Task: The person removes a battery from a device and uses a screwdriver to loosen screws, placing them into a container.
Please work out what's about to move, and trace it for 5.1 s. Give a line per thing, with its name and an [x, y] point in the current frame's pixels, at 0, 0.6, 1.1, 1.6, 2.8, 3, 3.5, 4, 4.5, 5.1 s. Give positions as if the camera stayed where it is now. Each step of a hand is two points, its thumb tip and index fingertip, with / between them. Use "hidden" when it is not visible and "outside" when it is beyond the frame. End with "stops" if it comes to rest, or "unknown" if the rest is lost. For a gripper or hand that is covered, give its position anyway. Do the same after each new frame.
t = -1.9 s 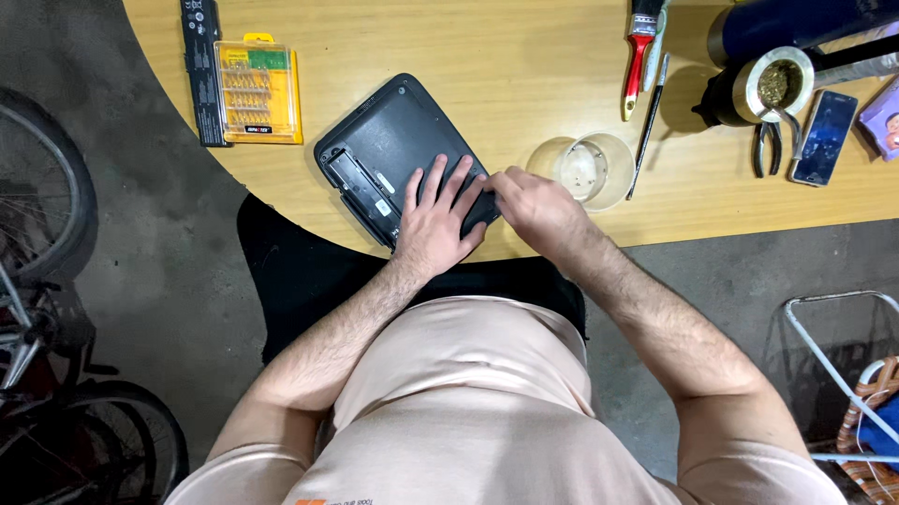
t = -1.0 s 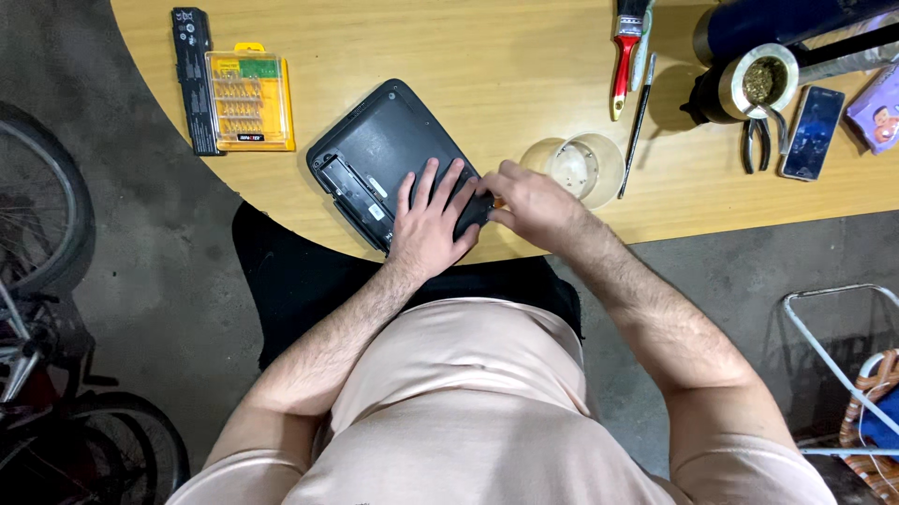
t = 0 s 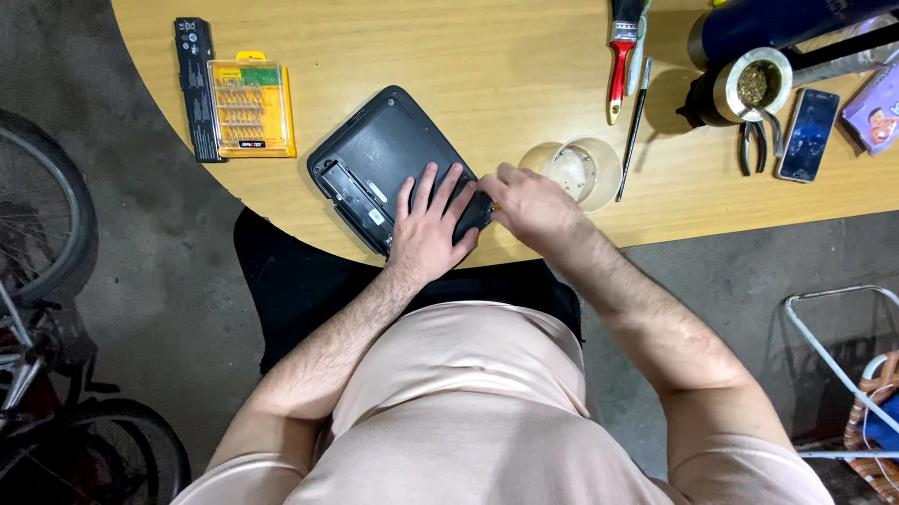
right hand: [489, 211]/[487, 191] [486, 205]/[477, 197] [486, 210]/[493, 193] [486, 200]/[485, 195] [496, 209]/[493, 197] [509, 215]/[500, 200] [503, 220]/[494, 206] [497, 207]/[498, 191] [493, 200]/[494, 189] [496, 196]/[499, 187]

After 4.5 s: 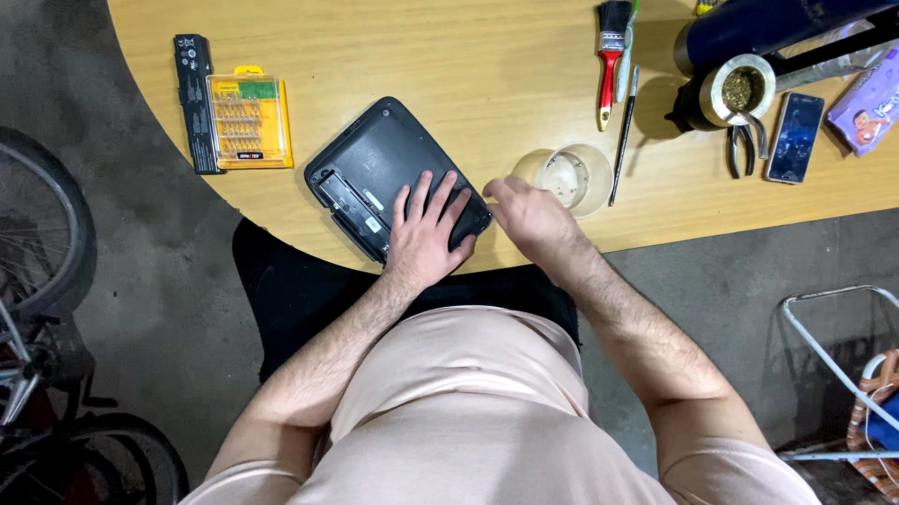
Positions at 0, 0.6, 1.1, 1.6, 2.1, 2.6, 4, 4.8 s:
red and orange screwdriver: hidden hidden [513, 219] [506, 229] [497, 256] [512, 248] [516, 231] [501, 214]
right hand: [488, 207]/[488, 195] [491, 203]/[493, 194] [508, 222]/[498, 215] [502, 232]/[491, 220] [486, 240]/[487, 243] [494, 235]/[505, 239] [494, 224]/[505, 224] [492, 221]/[493, 198]

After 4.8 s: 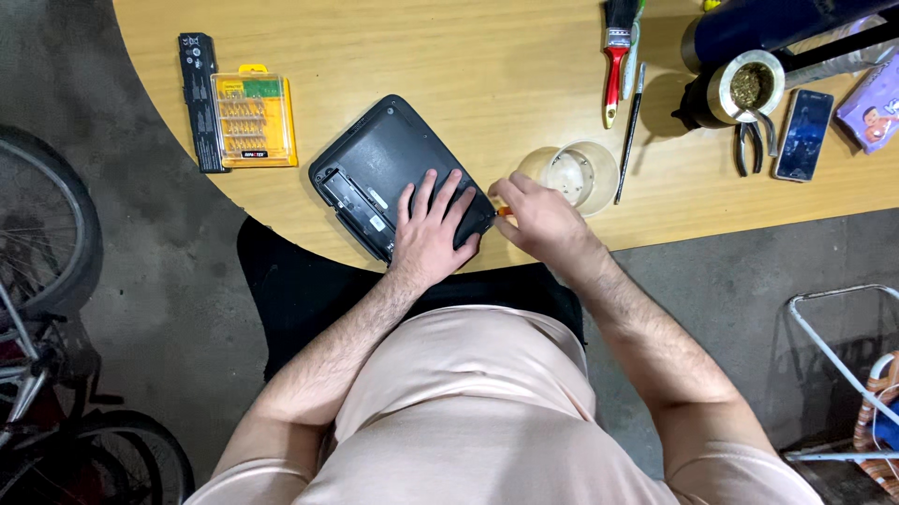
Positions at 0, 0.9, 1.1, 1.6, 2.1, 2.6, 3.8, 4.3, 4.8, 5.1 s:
right hand: [497, 219]/[497, 196] [484, 217]/[476, 206] [489, 209]/[494, 191] [497, 218]/[493, 199] [506, 223]/[498, 210] [503, 223]/[496, 210] [495, 208]/[491, 194] [506, 219]/[495, 211] [510, 221]/[509, 214] [508, 223]/[507, 214]

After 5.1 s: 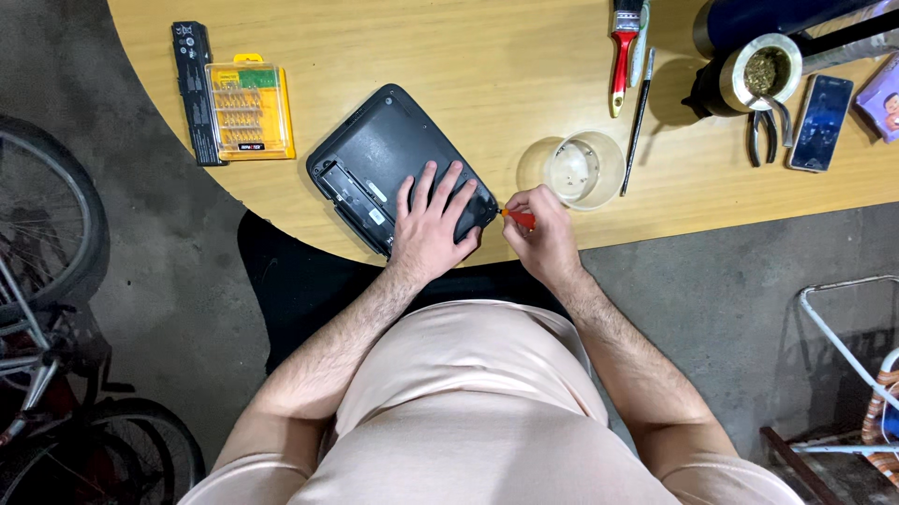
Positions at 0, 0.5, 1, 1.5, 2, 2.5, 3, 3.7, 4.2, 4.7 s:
red and orange screwdriver: [520, 217] [522, 206] [520, 219] [517, 218] [529, 233] [523, 231] [528, 210] [519, 204] [507, 189] [507, 208]
left hand: [475, 230]/[475, 183] [475, 230]/[475, 183] [474, 230]/[476, 183] [475, 231]/[475, 183] [476, 231]/[475, 184] [476, 231]/[475, 183] [475, 230]/[476, 183] [475, 230]/[474, 183] [523, 195]/[519, 189] [520, 223]/[515, 203]
right hand: [511, 217]/[509, 208] [505, 206]/[506, 203] [501, 216]/[505, 212] [491, 216]/[504, 213] [501, 223]/[517, 224] [497, 222]/[512, 222] [502, 205]/[517, 210] [500, 214]/[512, 200] [493, 211]/[500, 201] [499, 219]/[500, 201]

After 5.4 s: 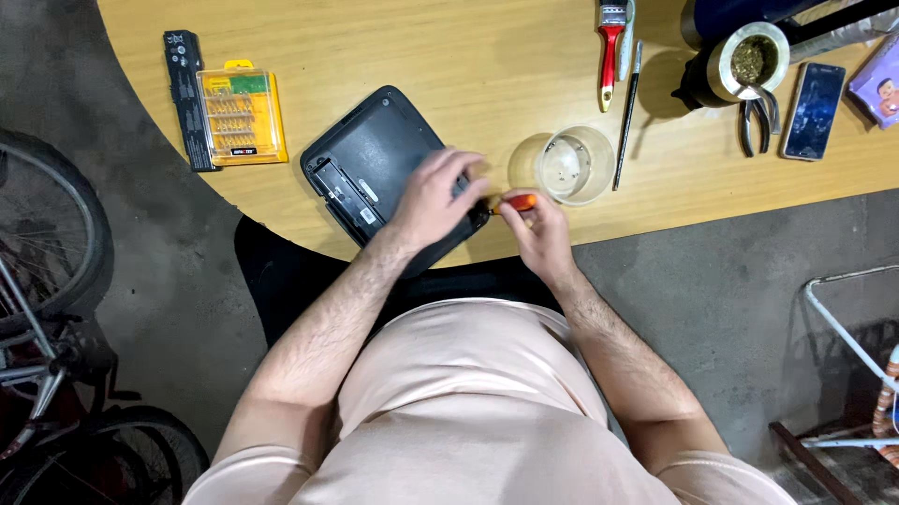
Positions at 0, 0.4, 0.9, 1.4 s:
red and orange screwdriver: [515, 203] [524, 214] [516, 224] [524, 211]
left hand: [487, 183]/[486, 164] [464, 234]/[453, 169] stops
right hand: [500, 206]/[503, 196] [503, 218]/[520, 207] [495, 222]/[512, 217] [503, 209]/[517, 208]

